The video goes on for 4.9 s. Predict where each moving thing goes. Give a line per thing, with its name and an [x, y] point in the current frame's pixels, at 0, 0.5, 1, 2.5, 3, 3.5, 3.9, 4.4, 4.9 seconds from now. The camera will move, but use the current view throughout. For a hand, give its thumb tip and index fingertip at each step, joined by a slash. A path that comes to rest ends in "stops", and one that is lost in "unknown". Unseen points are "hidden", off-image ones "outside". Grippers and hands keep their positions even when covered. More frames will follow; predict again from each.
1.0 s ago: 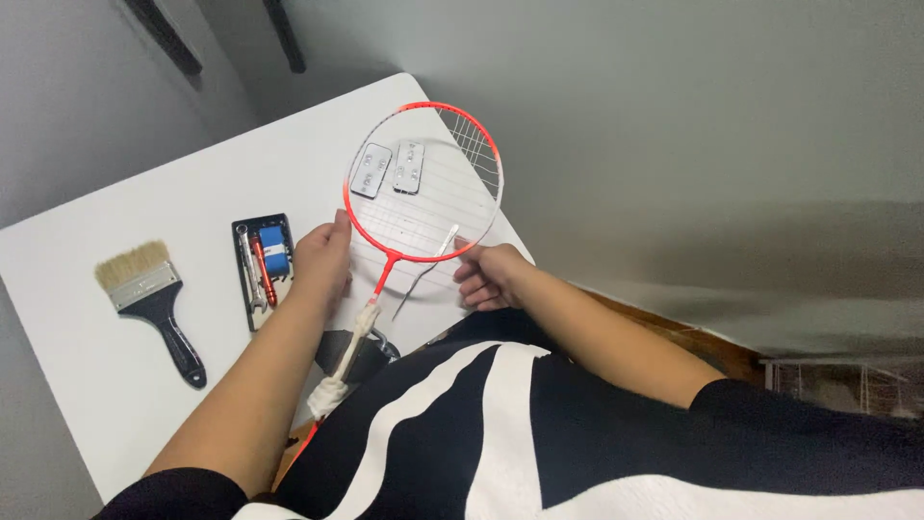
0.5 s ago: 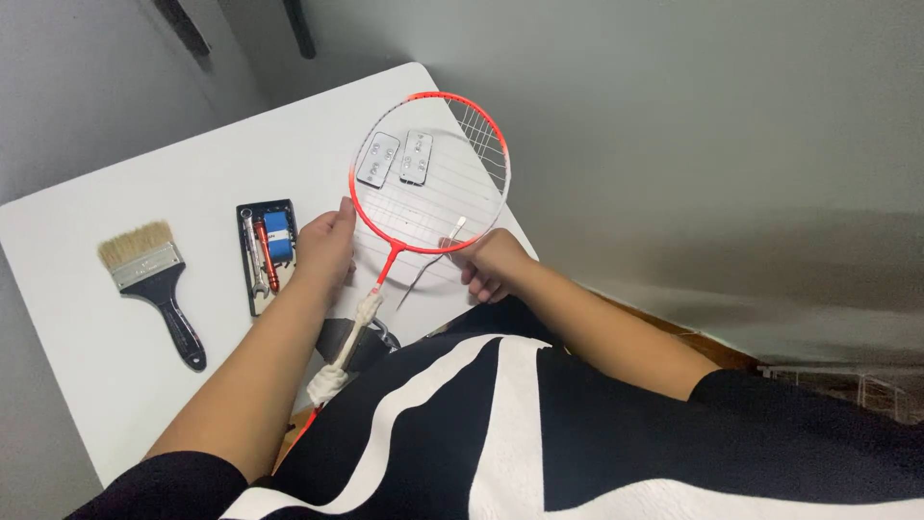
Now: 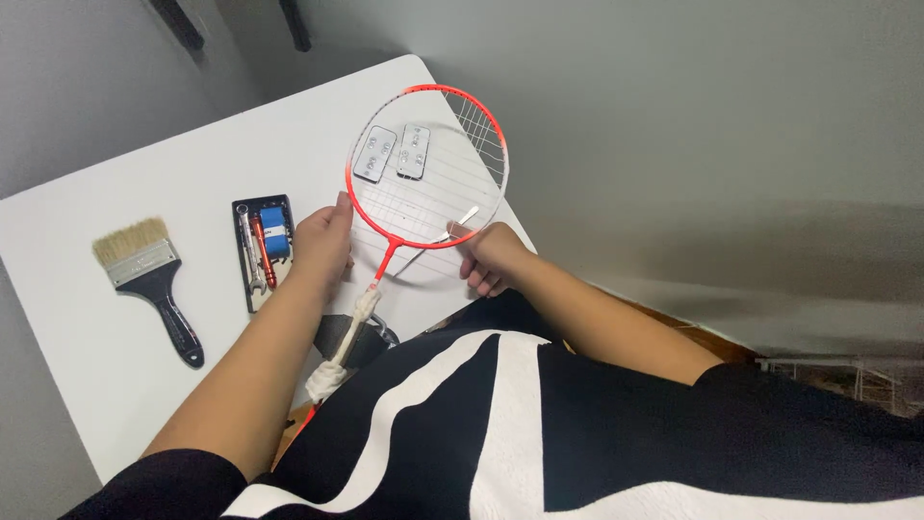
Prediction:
metal tweezers: [440, 238] [441, 236] [449, 229] [450, 250] [466, 248] [571, 176] [585, 127] [583, 127] [578, 123]
right hand: [448, 224]/[467, 271] [452, 220]/[468, 270] [465, 214]/[468, 269] [441, 288]/[465, 270] [462, 262]/[467, 251] [535, 188]/[539, 185] [546, 145]/[555, 137] stops

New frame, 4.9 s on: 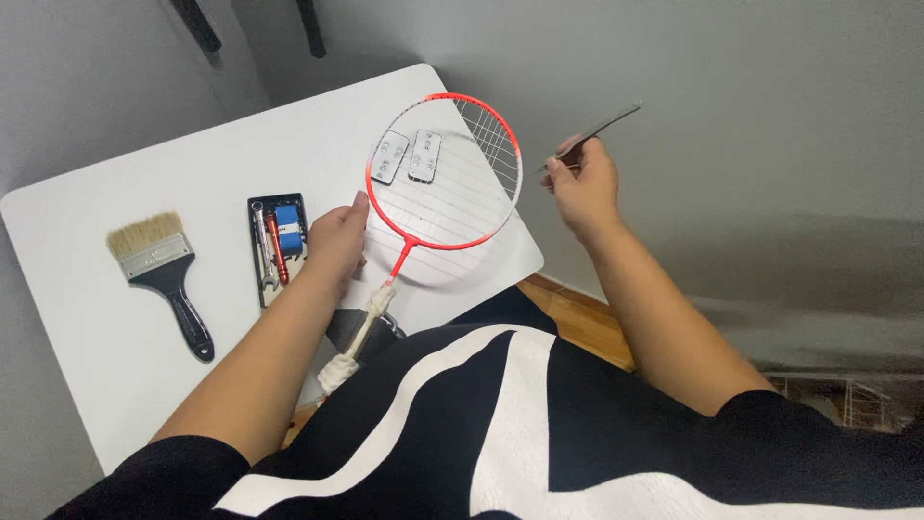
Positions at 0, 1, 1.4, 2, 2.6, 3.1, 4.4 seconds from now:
metal tweezers: [589, 136] [579, 176] [565, 193] [574, 175] [580, 204] [457, 241] [451, 224]
right hand: [552, 161]/[560, 151] [563, 176]/[570, 170] [554, 189]/[549, 187] [553, 175]/[563, 172] [557, 200]/[553, 202] [446, 252]/[456, 258] [435, 223]/[442, 245]

